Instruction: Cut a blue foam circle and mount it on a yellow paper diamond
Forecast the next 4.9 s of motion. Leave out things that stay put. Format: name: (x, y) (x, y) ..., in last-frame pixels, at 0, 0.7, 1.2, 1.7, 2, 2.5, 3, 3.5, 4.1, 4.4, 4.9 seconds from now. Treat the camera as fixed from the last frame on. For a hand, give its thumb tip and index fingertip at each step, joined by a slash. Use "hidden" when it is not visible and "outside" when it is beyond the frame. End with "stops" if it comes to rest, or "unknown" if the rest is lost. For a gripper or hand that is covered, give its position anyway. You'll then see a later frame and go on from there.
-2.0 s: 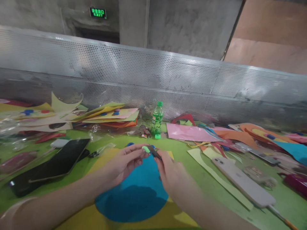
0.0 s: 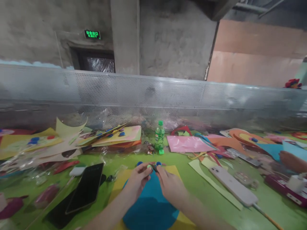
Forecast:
green utility knife: (155, 169) (159, 167) (159, 169) (160, 168) (176, 171) (198, 174) stops
small light green foam cutout: (150, 167) (153, 164) (152, 165) (151, 163) (144, 156) (150, 163) (153, 165) (154, 165) (154, 164) stops
left hand: (152, 166)/(151, 163) (155, 166)/(153, 162) (156, 168)/(154, 165) (153, 165)/(151, 163) (146, 160)/(146, 153) (151, 167)/(149, 164) (152, 167)/(153, 164) (153, 167)/(154, 163) (152, 166)/(153, 163) (150, 165)/(151, 162) (150, 165)/(150, 162)
right hand: (159, 173)/(155, 168) (162, 173)/(159, 167) (163, 176)/(159, 170) (162, 176)/(158, 169) (178, 161)/(174, 153) (159, 160)/(156, 162) (156, 164)/(153, 165) (157, 164)/(153, 164) (159, 163)/(154, 164) (156, 167)/(154, 159) (157, 166)/(153, 161)

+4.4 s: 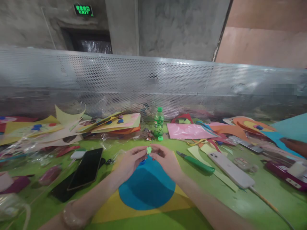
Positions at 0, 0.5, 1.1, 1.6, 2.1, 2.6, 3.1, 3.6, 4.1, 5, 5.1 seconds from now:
left hand: (146, 152)/(147, 149) (146, 152)/(146, 150) (147, 152)/(147, 148) (147, 152)/(148, 152) (147, 152)/(148, 155) (148, 153)/(149, 156) (147, 152)/(148, 154) (147, 153)/(148, 155) (147, 153)/(149, 159) stops
right hand: (152, 154)/(150, 147) (153, 154)/(149, 148) (153, 154)/(148, 148) (153, 156)/(148, 149) (153, 155)/(150, 148) (154, 154)/(150, 151) (153, 154)/(149, 151) (152, 155)/(150, 155) (152, 158)/(153, 162) (150, 159)/(151, 160) (151, 158)/(150, 160)

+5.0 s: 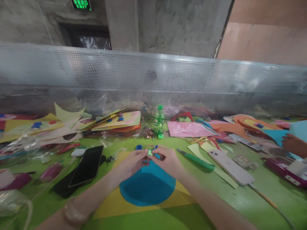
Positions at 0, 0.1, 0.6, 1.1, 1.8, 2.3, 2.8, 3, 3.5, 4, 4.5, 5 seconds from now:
left hand: (148, 151)/(150, 156) (148, 151)/(150, 156) (150, 152)/(151, 151) (151, 153)/(151, 153) (149, 152)/(148, 153) (149, 153)/(146, 153) (149, 153)/(146, 154) (149, 153)/(147, 154) (150, 154)/(147, 154) (150, 157)/(148, 156) (151, 158)/(150, 157) (153, 158)/(152, 155)
right hand: (151, 156)/(151, 157) (151, 156)/(151, 157) (153, 155)/(152, 159) (153, 155)/(152, 159) (152, 156)/(148, 150) (151, 156)/(147, 151) (152, 155)/(148, 152) (152, 155)/(149, 153) (151, 157)/(149, 157) (151, 157)/(151, 160) (152, 156)/(152, 159) (153, 154)/(154, 158)

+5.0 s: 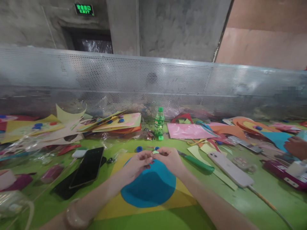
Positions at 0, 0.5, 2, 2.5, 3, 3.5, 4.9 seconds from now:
small light green foam cutout: (155, 152) (155, 151) (148, 147) stops
left hand: (153, 159)/(153, 156) (154, 158)/(153, 159) (147, 149)/(147, 149) stops
right hand: (154, 155)/(155, 159) (153, 153)/(157, 158) (162, 143)/(160, 146) (163, 141)/(158, 144) (162, 142)/(160, 142) (160, 146)/(158, 144) (179, 135)/(177, 136)

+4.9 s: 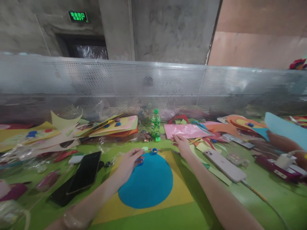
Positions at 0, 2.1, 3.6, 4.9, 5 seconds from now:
small light green foam cutout: (145, 149) (147, 151) (149, 153) stops
left hand: (144, 151)/(144, 152) (147, 155)/(146, 149) (147, 155)/(148, 156) (148, 156)/(150, 153) (148, 157)/(150, 154)
right hand: (174, 135)/(173, 136) (159, 152)/(156, 149) (151, 154)/(147, 154) (152, 151)/(152, 153) (152, 151)/(152, 153)

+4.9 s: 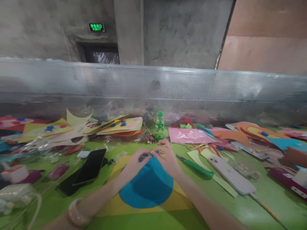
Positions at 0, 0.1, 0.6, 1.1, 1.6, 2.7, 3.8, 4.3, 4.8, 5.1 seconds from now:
left hand: (150, 157)/(152, 154) (150, 157)/(152, 155) (150, 158)/(151, 158) (150, 157)/(150, 160) (148, 155)/(149, 157) (149, 156)/(150, 156) (146, 152)/(147, 156) stops
right hand: (154, 152)/(154, 154) (154, 152)/(154, 154) (153, 154)/(154, 156) (154, 151)/(154, 154) (153, 153)/(150, 152) (154, 152)/(151, 155) (162, 144)/(162, 145) (166, 153)/(164, 157) (165, 157)/(166, 161) (167, 160)/(167, 164)

